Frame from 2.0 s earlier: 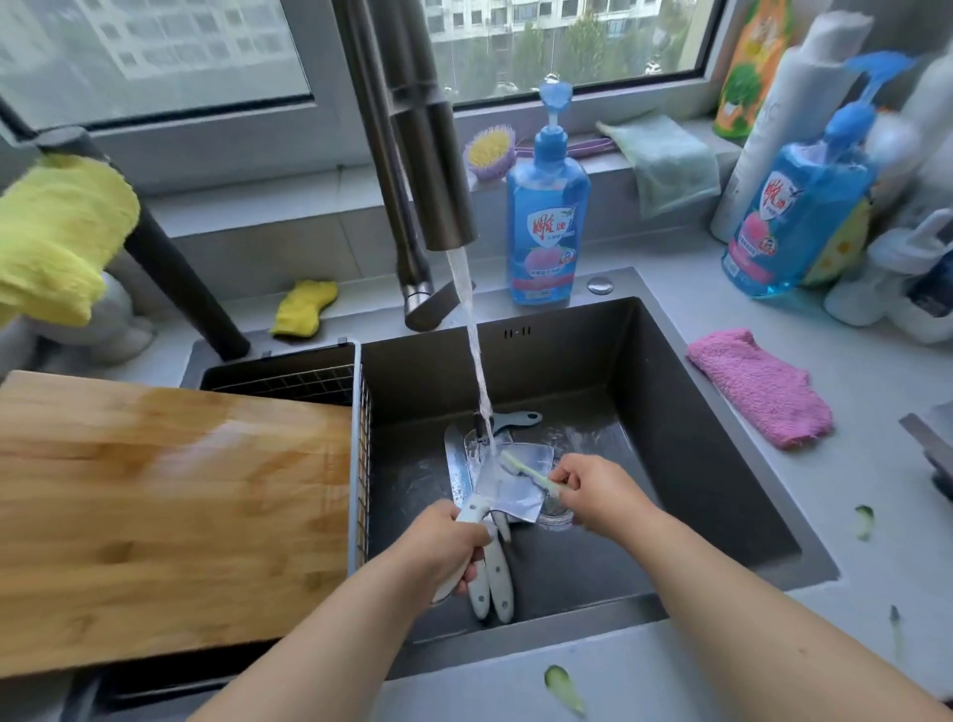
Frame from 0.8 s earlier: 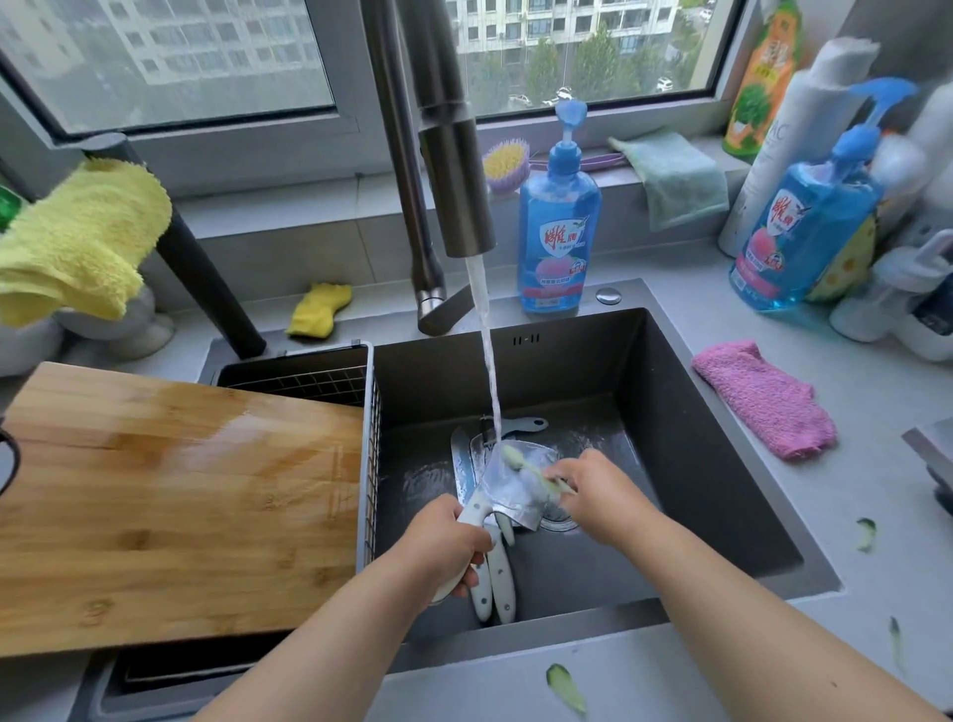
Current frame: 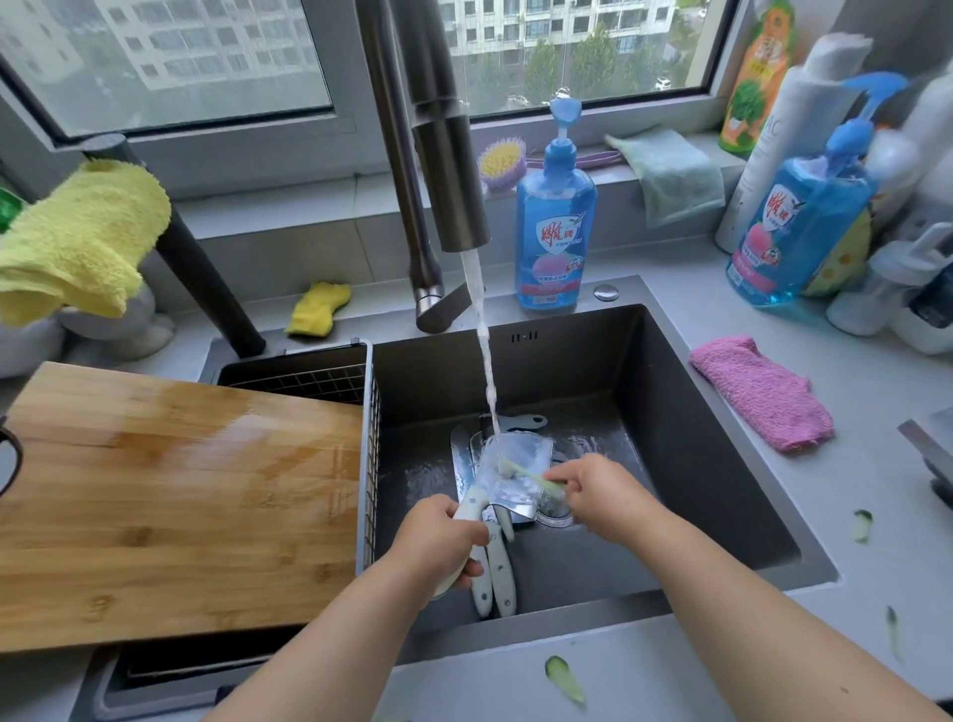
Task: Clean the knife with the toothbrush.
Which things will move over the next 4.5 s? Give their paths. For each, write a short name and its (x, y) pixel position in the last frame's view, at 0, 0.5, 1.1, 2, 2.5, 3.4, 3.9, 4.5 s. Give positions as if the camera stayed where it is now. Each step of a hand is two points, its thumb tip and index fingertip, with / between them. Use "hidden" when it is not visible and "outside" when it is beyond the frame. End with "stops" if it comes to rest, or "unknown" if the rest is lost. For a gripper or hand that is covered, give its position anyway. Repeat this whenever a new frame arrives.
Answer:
pale green toothbrush: (539, 481) (548, 475) (536, 480) (526, 490) (533, 485) (546, 446) (534, 455) (560, 448)
white-handled cleaver with curved blade: (485, 490) (499, 503) (507, 484) (491, 490) (488, 489) (498, 489) (500, 481) (497, 480)
left hand: (484, 533)/(471, 529) (484, 514)/(507, 531) (491, 534)/(522, 525) (505, 546)/(492, 536) (493, 547)/(482, 527) (504, 550)/(491, 525) (504, 540)/(493, 517) (499, 536)/(489, 517)
right hand: (568, 484)/(540, 480) (567, 496)/(549, 482) (555, 491)/(535, 473) (560, 496)/(530, 489) (562, 498)/(534, 485) (562, 453)/(542, 451) (541, 458)/(532, 454) (575, 463)/(561, 452)

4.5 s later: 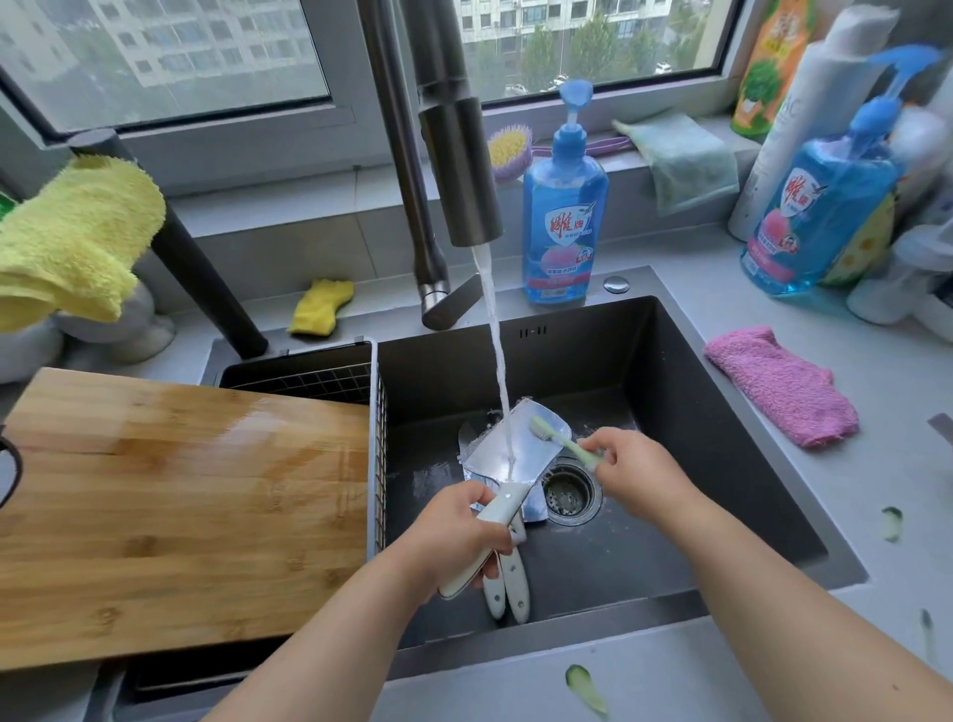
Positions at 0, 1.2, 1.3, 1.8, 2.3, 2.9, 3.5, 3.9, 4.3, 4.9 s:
pale green toothbrush: (573, 447) (598, 427) (592, 431) (556, 464) (560, 439) (575, 449) (552, 470) (549, 480) (549, 478) (574, 461)
white-handled cleaver with curved blade: (509, 481) (502, 483) (489, 477) (496, 479) (493, 477) (465, 469) (295, 456) (321, 485) (333, 493) (339, 508)
left hand: (513, 539)/(502, 520) (505, 512)/(494, 524) (504, 516)/(484, 516) (482, 496)/(495, 507) (476, 501)/(492, 509) (455, 505)/(464, 515) (284, 506)/(298, 485) (306, 512)/(322, 530) (314, 521)/(314, 529) (481, 478)/(491, 482)
right hand: (589, 462)/(574, 451) (614, 443)/(604, 426) (610, 453)/(597, 433) (574, 480)/(558, 458) (581, 451)/(565, 435) (590, 463)/(583, 444) (570, 484)/(559, 468) (567, 496)/(557, 479) (564, 495)/(555, 479) (591, 476)/(574, 464)

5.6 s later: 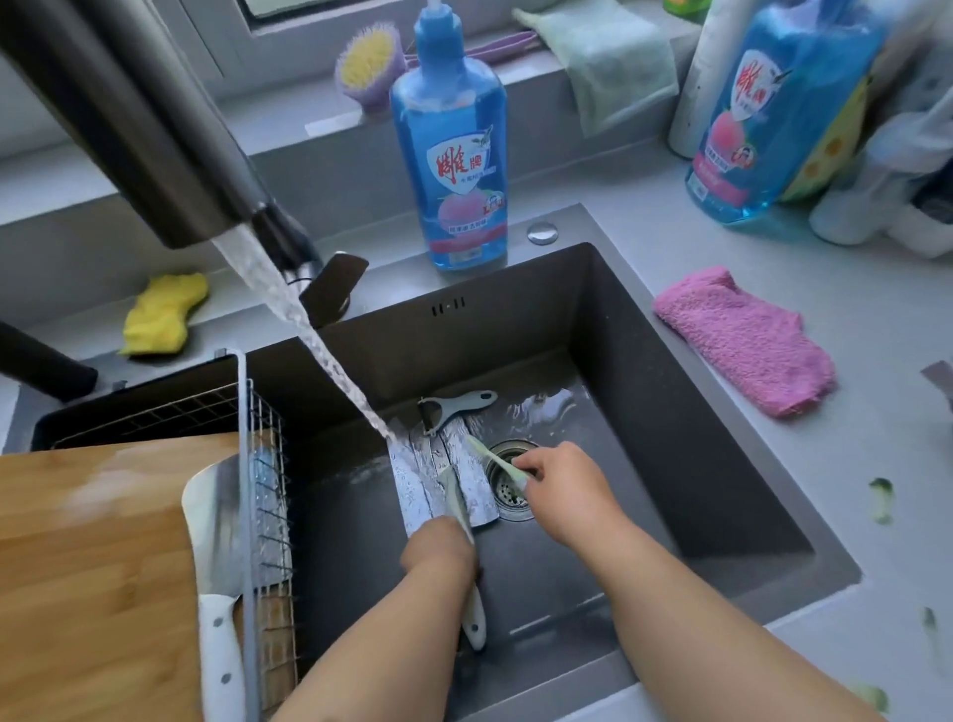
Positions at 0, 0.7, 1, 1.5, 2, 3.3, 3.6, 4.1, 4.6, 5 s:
pale green toothbrush: (506, 467) (521, 454) (491, 532) (499, 489) (499, 467) (461, 522) (457, 533) (468, 527) (472, 516) (480, 523)
white-handled rectangular cleaver: (469, 509) (440, 509) (459, 500) (446, 507) (433, 497) (422, 478) (419, 477) (426, 497) (433, 489) (429, 496)
white-handled pointed chef's knife: (418, 514) outside stops
small pale-handled paring knife: (448, 475) (421, 470) (423, 484) (411, 502) hidden hidden hidden hidden hidden hidden
left hand: (468, 556)/(455, 542) (443, 555)/(429, 546) (437, 561)/(414, 529) (418, 560)/(385, 555) (403, 537)/(361, 548) (387, 546)/(351, 537) (389, 554)/(351, 534) (426, 553)/(444, 580) (414, 560)/(446, 575) (406, 561)/(434, 578)
right hand: (530, 473)/(511, 455) (542, 467)/(526, 450) (522, 529)/(501, 523) (528, 503)/(506, 492) (523, 473)/(506, 465) (493, 533)/(470, 521) (484, 536)/(465, 515) (498, 537)/(476, 515) (501, 526)/(476, 520) (504, 526)/(485, 524)

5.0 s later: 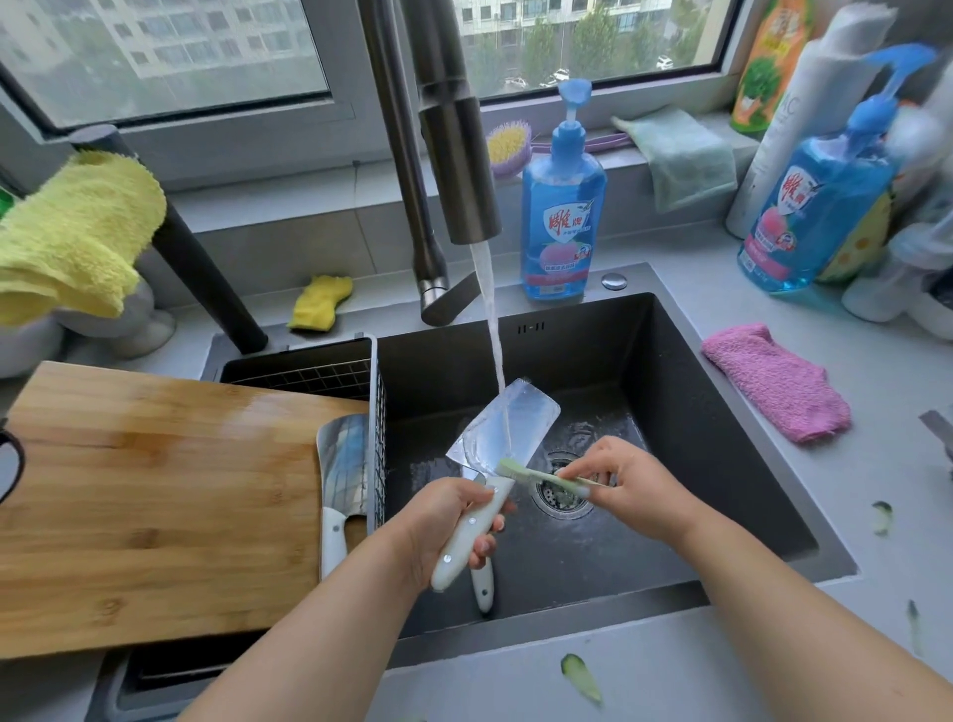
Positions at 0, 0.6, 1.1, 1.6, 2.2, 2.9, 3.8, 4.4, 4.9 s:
pale green toothbrush: (549, 479) (541, 450) (548, 448) (575, 412) (557, 442) (589, 424) (532, 444) (534, 461) (512, 458)
left hand: (490, 499)/(510, 514) (504, 510)/(526, 529) (503, 512)/(522, 532) (498, 507)/(519, 522) (492, 498)/(507, 507) (492, 502)/(509, 515) stops
right hand: (566, 486)/(555, 478) (555, 456)/(544, 445) (561, 451)/(552, 447) (590, 428)/(579, 420) (573, 459)/(558, 442) (618, 439)/(592, 423) (553, 450)/(536, 444) (538, 461)/(526, 461) (529, 464)/(522, 460)

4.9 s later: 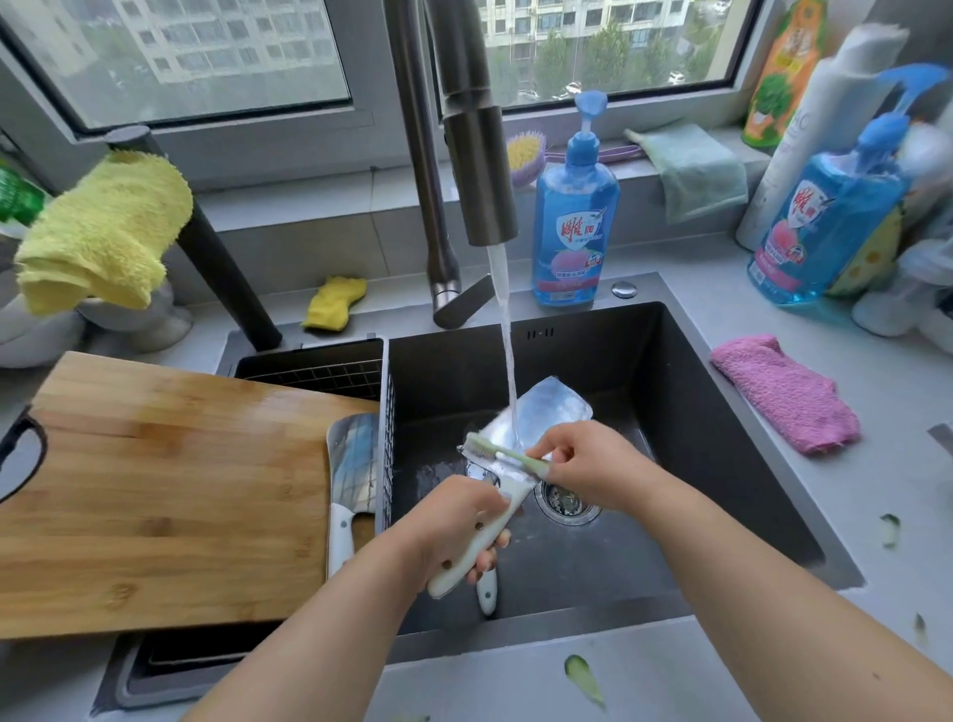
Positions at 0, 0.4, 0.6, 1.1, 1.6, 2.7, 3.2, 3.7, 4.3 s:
pale green toothbrush: (520, 460) (564, 432) (529, 475) (583, 442) (558, 445) (556, 452) (547, 492) (554, 494) (568, 476)
white-handled rectangular cleaver: (515, 472) (503, 466) (491, 465) (483, 480) (431, 459) (353, 487) stops
white-handled pointed chef's knife: (487, 588) (487, 588) (487, 588) (487, 588) (487, 588) (487, 588) (487, 588) (512, 466) (522, 464)
left hand: (499, 502)/(511, 517) (493, 495)/(496, 523) (518, 503)/(491, 522) (481, 496)/(484, 512) (424, 504)/(421, 501) (354, 465)/(339, 460) (491, 517)/(505, 464) (486, 542)/(473, 536) (493, 530)/(487, 533)
right hand: (536, 466)/(529, 462) (580, 442)/(569, 436) (550, 488)/(534, 484) (601, 458)/(590, 447) (570, 457)/(561, 447) (569, 463)/(559, 457) (580, 495)/(554, 495) (577, 499)/(558, 496) (591, 484)/(572, 481)

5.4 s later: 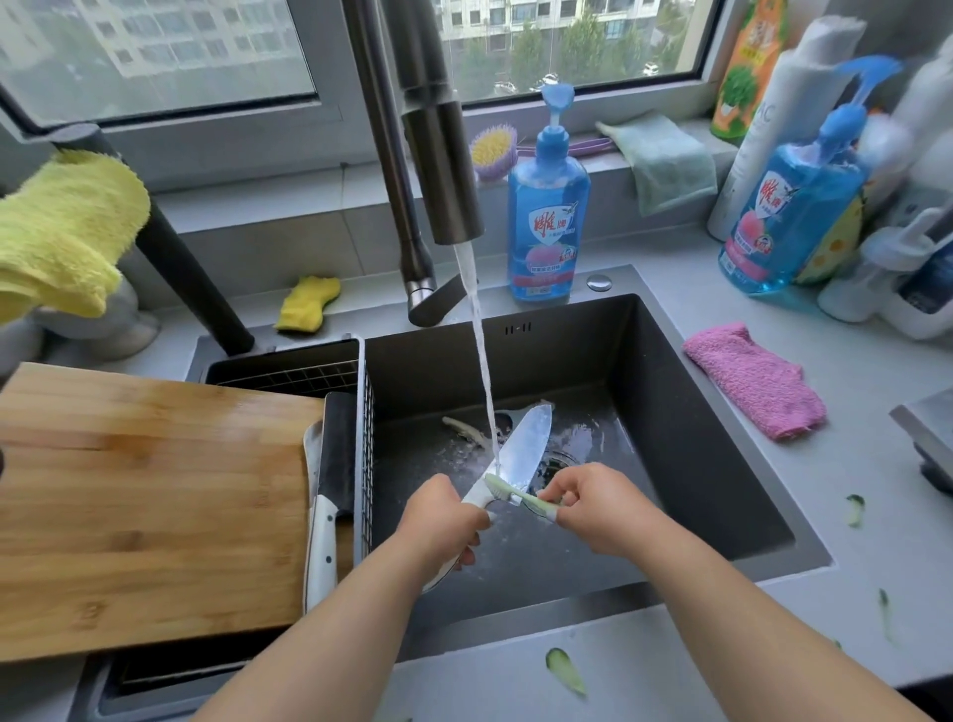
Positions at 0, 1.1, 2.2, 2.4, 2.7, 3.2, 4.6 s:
pale green toothbrush: (529, 500) (533, 465) (533, 475) (524, 471) (529, 465) (533, 465) (574, 413)
left hand: (488, 515)/(464, 508) (486, 497)/(456, 506) (472, 508)/(481, 532) (479, 498)/(504, 523) (483, 498)/(507, 522) (483, 496)/(505, 517) (467, 498)/(492, 521)
right hand: (547, 500)/(534, 494) (557, 475)/(540, 472) (552, 490)/(537, 473) (539, 482)/(523, 464) (545, 477)/(532, 463) (549, 481)/(533, 466) (589, 429)/(579, 417)

